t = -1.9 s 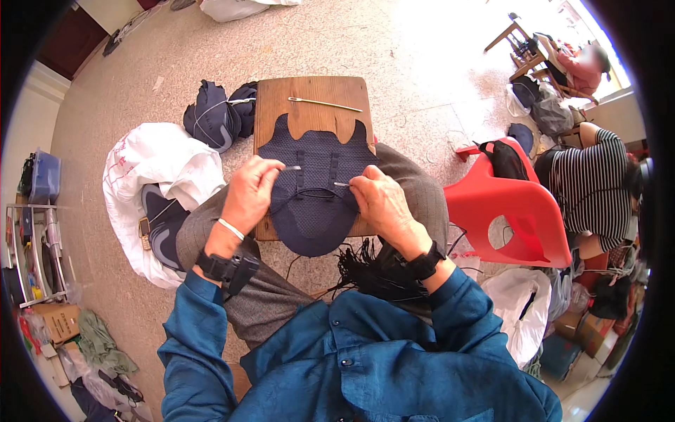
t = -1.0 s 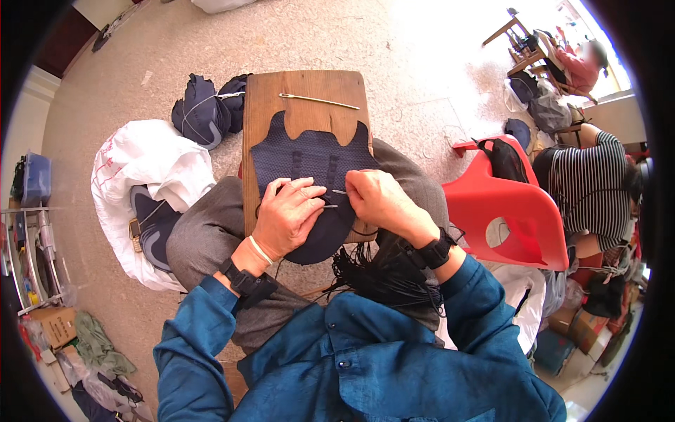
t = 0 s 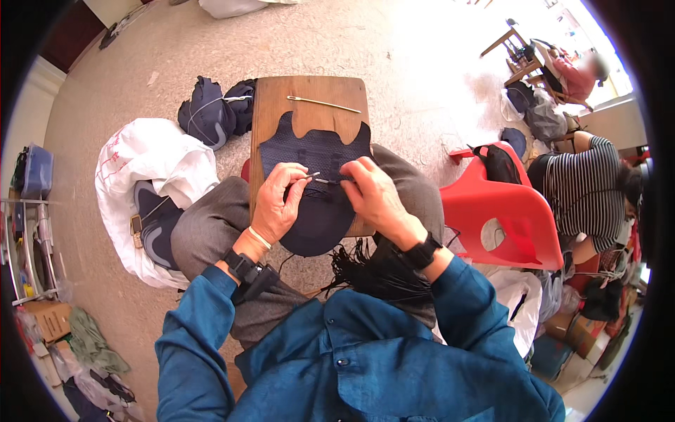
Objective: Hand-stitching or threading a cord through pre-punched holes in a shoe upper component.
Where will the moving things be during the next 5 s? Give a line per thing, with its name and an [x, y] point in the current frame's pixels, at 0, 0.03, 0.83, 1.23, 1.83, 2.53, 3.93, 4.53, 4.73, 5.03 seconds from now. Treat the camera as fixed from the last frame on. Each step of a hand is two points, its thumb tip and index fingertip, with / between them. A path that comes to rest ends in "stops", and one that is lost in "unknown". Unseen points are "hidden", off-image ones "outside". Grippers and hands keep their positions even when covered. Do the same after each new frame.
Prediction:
black cord with clear tips: [321, 184] [320, 185] [312, 190] [308, 189] [314, 191] [312, 189] [316, 189] [301, 186] stops
left hand: [303, 180]/[305, 178] [302, 179]/[305, 177] [262, 161]/[267, 158] [286, 182]/[285, 180] [299, 195]/[298, 188] [293, 189]/[291, 186] [285, 181]/[283, 182] stops
right hand: [345, 182]/[345, 176] [347, 182]/[346, 175] [335, 199]/[334, 192] [338, 200]/[336, 193] [340, 202]/[339, 194] [332, 203]/[333, 189] [343, 185]/[343, 174] [324, 202]/[310, 181] stops

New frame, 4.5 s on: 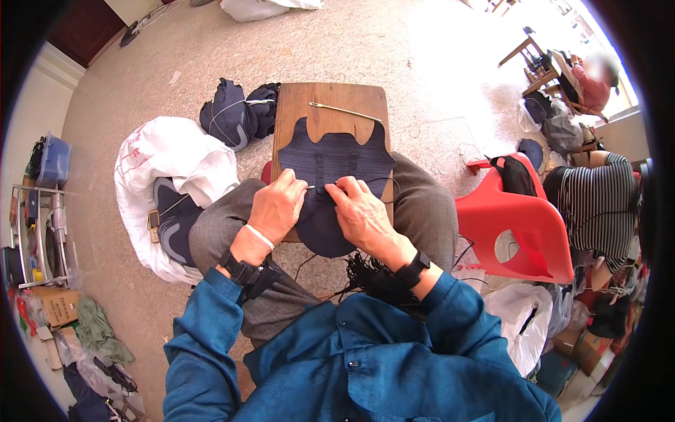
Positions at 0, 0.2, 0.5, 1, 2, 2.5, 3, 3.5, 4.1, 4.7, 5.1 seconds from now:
black cord with clear tips: [321, 191] [322, 191] [321, 190] [321, 187] [322, 187] [325, 184] [327, 186] [338, 193] [359, 200] [353, 203] [352, 202]
left hand: [305, 190]/[304, 188] [305, 188]/[303, 187] [307, 187]/[306, 186] [303, 187]/[305, 187] [307, 185]/[304, 183] [313, 184]/[313, 180] [315, 182]/[314, 180] [311, 179]/[314, 173] [320, 188]/[315, 175] [345, 195]/[343, 192] [343, 192]/[338, 188]
right hand: [343, 207]/[330, 186] [343, 208]/[330, 186] [341, 208]/[330, 185] [339, 208]/[329, 181] [335, 192]/[331, 176] [337, 189]/[341, 184] [339, 190]/[346, 185] [362, 194]/[370, 191] [415, 222]/[422, 222] [368, 199]/[371, 194] [363, 199]/[366, 195]

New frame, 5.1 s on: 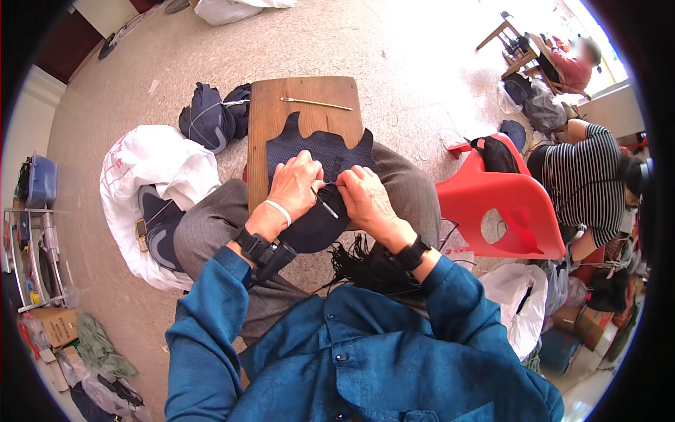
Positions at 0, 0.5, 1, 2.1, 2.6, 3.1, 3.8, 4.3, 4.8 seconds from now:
black cord with clear tips: [329, 192] [324, 191] [328, 190] [318, 188] [312, 189] [314, 189] [315, 188] [318, 188] [322, 185]
right hand: [340, 188]/[342, 184] [340, 182]/[342, 181] [343, 184]/[342, 182] [328, 183]/[326, 180] [325, 181]/[327, 180] [325, 183]/[325, 179] [325, 178]/[325, 175] [323, 177]/[324, 177] [337, 164]/[330, 162]

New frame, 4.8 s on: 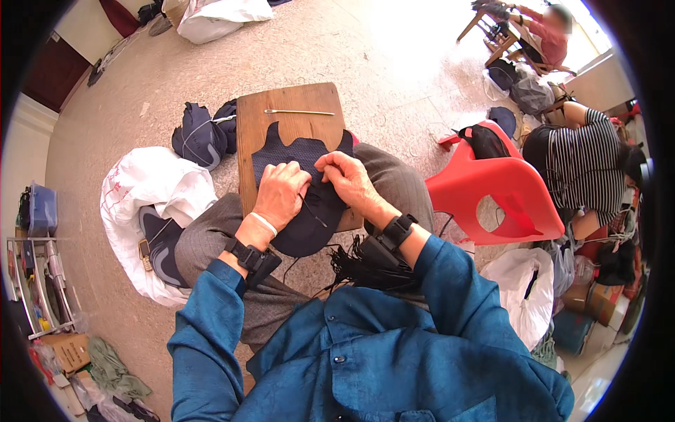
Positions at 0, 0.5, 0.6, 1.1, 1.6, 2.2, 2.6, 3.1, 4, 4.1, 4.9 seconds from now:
black cord with clear tips: [314, 190] [294, 176] [292, 176] [306, 179] [305, 171] [312, 169] [306, 174] [307, 170] [308, 182] [309, 182] [300, 177]
left hand: [308, 183]/[307, 180] [276, 167]/[273, 165] [281, 170]/[276, 163] [310, 201]/[293, 156] [308, 203]/[300, 168] [280, 163]/[286, 156] [301, 149]/[306, 141] [306, 149]/[303, 142] [268, 156]/[271, 152] [270, 157]/[273, 153] [276, 172]/[278, 170]
right hand: [327, 167]/[320, 166] [316, 177]/[313, 174] [310, 179]/[310, 176] [314, 149]/[314, 147] [284, 131]/[285, 137] [315, 151]/[319, 148] [303, 174]/[304, 169] [311, 160]/[312, 155] [346, 169]/[347, 180] [347, 170]/[348, 177] [314, 180]/[314, 177]

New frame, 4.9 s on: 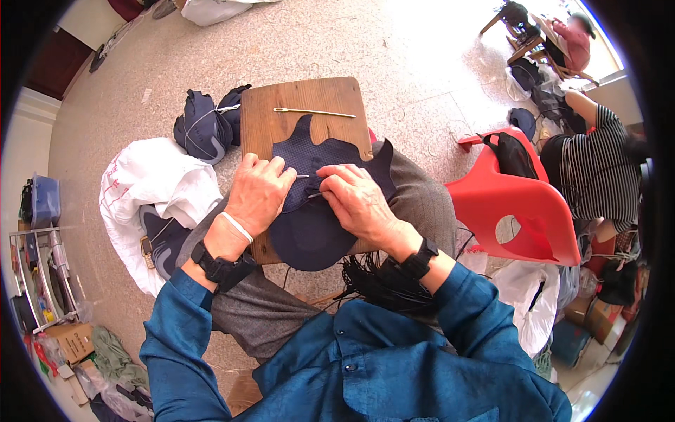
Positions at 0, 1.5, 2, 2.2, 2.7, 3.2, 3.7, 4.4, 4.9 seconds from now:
navy mesh shoe upper: [320, 200] [326, 213] stops
black cord with clear tips: [311, 190] [325, 206] [327, 209] [336, 208] [340, 206] [340, 204] stops
left hand: [284, 182]/[286, 179] [295, 197]/[291, 197] [300, 196]/[298, 191] [327, 204]/[326, 192] [338, 213]/[337, 192] [338, 213]/[338, 190] [339, 213]/[339, 191] [338, 210]/[337, 192] [336, 201]/[336, 193]
right hand: [327, 194]/[328, 191] [359, 198]/[363, 198] [366, 193]/[368, 191] [361, 192]/[364, 192] [360, 193]/[364, 195] [358, 194]/[361, 195] [358, 193]/[362, 196] [358, 193]/[362, 196] [350, 195]/[355, 196]

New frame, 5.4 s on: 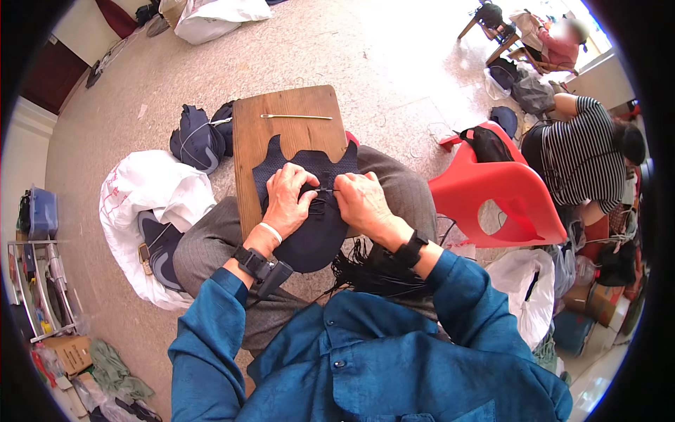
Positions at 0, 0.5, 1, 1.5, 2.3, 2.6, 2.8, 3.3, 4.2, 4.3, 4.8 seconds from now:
black cord with clear tips: [320, 196] [317, 198] [319, 200] [296, 196] [305, 198] [302, 197] [298, 197] [296, 195] [297, 190] [301, 191] [315, 196]
left hand: [315, 195]/[314, 185] [308, 188]/[306, 185] [314, 189]/[315, 186] [249, 182]/[248, 180] [278, 192]/[275, 187] [290, 192]/[287, 189] [283, 194]/[279, 190] [287, 192]/[284, 191] [283, 187]/[284, 184] [282, 185]/[283, 184] [290, 193]/[282, 190]
right hand: [335, 192]/[338, 190] [331, 184]/[334, 185] [337, 186]/[333, 184] [340, 182]/[334, 183] [326, 183]/[322, 179] [316, 191]/[307, 183] [314, 190]/[306, 182] [306, 188]/[301, 180] [305, 187]/[311, 185] [313, 185]/[320, 185] [361, 179]/[364, 186]

